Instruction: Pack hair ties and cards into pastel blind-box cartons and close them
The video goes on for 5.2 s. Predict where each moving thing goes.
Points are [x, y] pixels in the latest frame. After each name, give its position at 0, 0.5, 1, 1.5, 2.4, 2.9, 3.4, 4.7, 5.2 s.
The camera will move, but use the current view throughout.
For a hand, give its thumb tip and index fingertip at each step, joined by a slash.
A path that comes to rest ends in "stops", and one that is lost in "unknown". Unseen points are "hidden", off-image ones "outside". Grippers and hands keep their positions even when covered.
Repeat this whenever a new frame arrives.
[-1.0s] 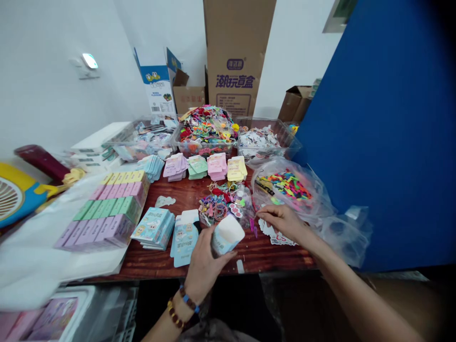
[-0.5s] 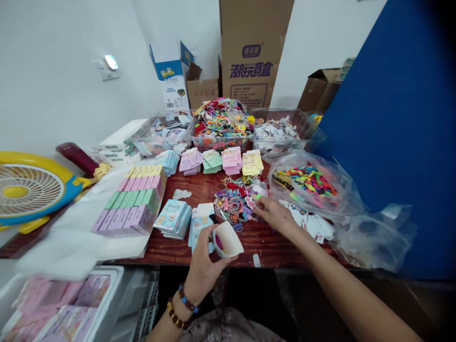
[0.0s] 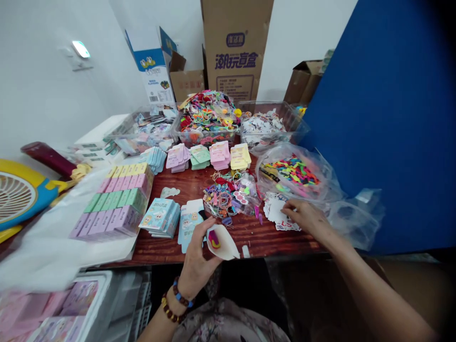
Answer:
light blue blind-box carton: [221, 243] [216, 238] [213, 229] [206, 232] [209, 240] [211, 238] [190, 249] [189, 255] [189, 256]
pink flower sticker card: hidden hidden [239, 202] [214, 225] [245, 228] [220, 237] [198, 247] [197, 252] [197, 254]
pale die-cut sticker card: [170, 192] [170, 192] [170, 192] [170, 192] [170, 192] [170, 192] [170, 192] [175, 195] [177, 197]
left hand: [226, 249]/[214, 221] [226, 246]/[211, 217] [215, 241]/[201, 215] [209, 244]/[196, 221] [212, 246]/[203, 222] [209, 252]/[203, 225] [189, 267]/[179, 240] [189, 273]/[180, 245] [189, 273]/[181, 246]
right hand: [284, 209]/[285, 214] [240, 203]/[248, 203] [244, 202]/[249, 209] [226, 223]/[230, 229] [254, 226]/[260, 238] [231, 235]/[234, 243] [178, 192]/[180, 191] [179, 200]/[185, 196] [182, 200]/[183, 194]

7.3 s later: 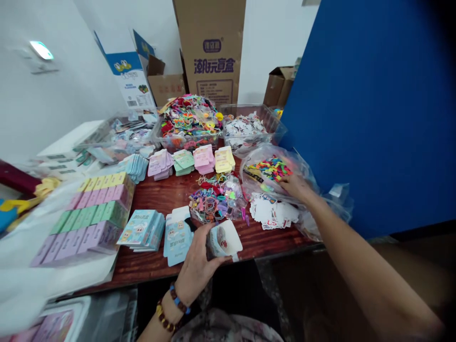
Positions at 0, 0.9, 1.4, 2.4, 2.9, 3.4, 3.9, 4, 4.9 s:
light blue blind-box carton: [223, 240] [215, 235] [218, 240] [221, 241] [214, 240] [217, 241] [234, 238] [234, 231] [217, 225]
small neon green hair accessory: hidden [235, 206] [230, 230] hidden hidden hidden hidden hidden hidden
small clear bag of trinkets: [232, 190] [232, 190] [232, 190] [232, 190] [233, 192] [231, 191] [240, 183] [244, 178] hidden
left hand: [224, 254]/[213, 226] [217, 250]/[206, 229] [220, 256]/[210, 232] [222, 257]/[211, 232] [215, 253]/[204, 232] [222, 258]/[210, 233] [242, 261]/[231, 228] [240, 253]/[229, 223] [228, 238]/[212, 217]
right hand: [281, 183]/[279, 186] [233, 201]/[237, 202] [230, 229]/[229, 233] [229, 206]/[227, 209] [233, 181]/[237, 184] [235, 180]/[242, 182] [245, 173]/[253, 177] [250, 172]/[259, 177] [223, 225]/[225, 235]

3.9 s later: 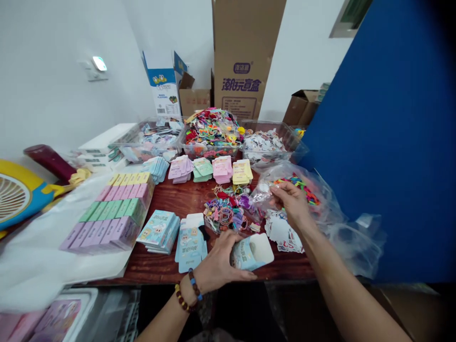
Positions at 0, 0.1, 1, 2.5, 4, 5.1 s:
light blue blind-box carton: [251, 253] [250, 245] [235, 237] [231, 276] [150, 224] [153, 223]
left hand: [259, 279]/[248, 242] [256, 270]/[246, 237] [243, 252]/[229, 228] [228, 267]/[216, 249] [149, 240]/[138, 221] [203, 281]/[200, 260]
right hand: [269, 188]/[275, 193] [275, 188]/[282, 194] [242, 237]/[243, 248] [233, 248]/[228, 249] [161, 209]/[161, 212] [196, 240]/[195, 223]

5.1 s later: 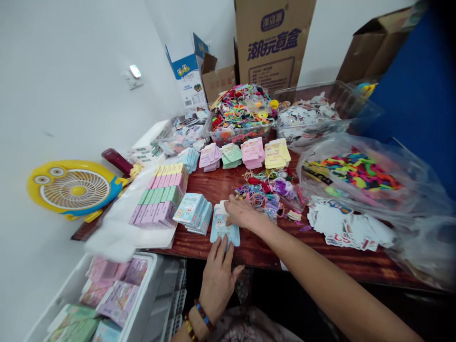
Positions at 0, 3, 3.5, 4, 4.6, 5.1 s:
light blue blind-box carton: [224, 226] [273, 234] [277, 249] [289, 307] [274, 310] [265, 296]
right hand: [228, 224]/[226, 208] [270, 264]/[274, 230] [284, 270]/[279, 256] [281, 255]/[285, 262] [274, 266]/[263, 263] [273, 265]/[261, 250]

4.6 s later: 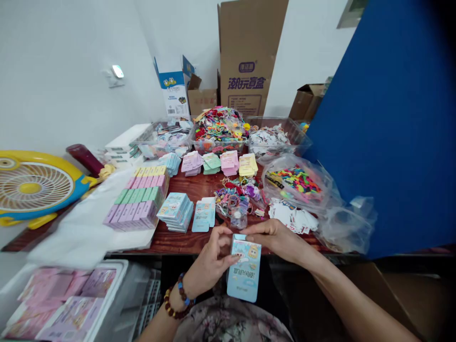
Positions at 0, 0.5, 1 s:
light blue blind-box carton: [244, 269] [238, 264] [219, 241]
left hand: [240, 255]/[232, 237] [233, 251]/[233, 233] [219, 251]/[206, 221]
right hand: [245, 239]/[237, 240] [244, 241]/[236, 233] [223, 230]/[225, 233]

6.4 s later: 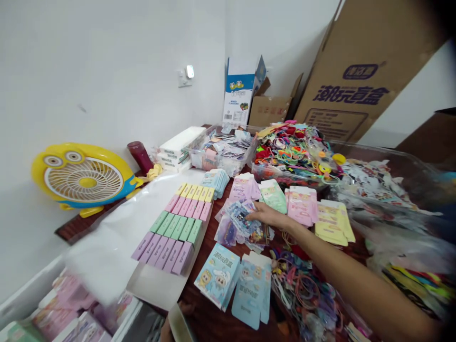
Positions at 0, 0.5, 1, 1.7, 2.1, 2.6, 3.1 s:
blue printed card packet: [242, 216] [242, 224] [251, 223] outside outside outside outside
right hand: [246, 217]/[246, 214] [250, 215]/[250, 219] [255, 224]/[257, 222] outside outside [364, 340]/[362, 340] outside

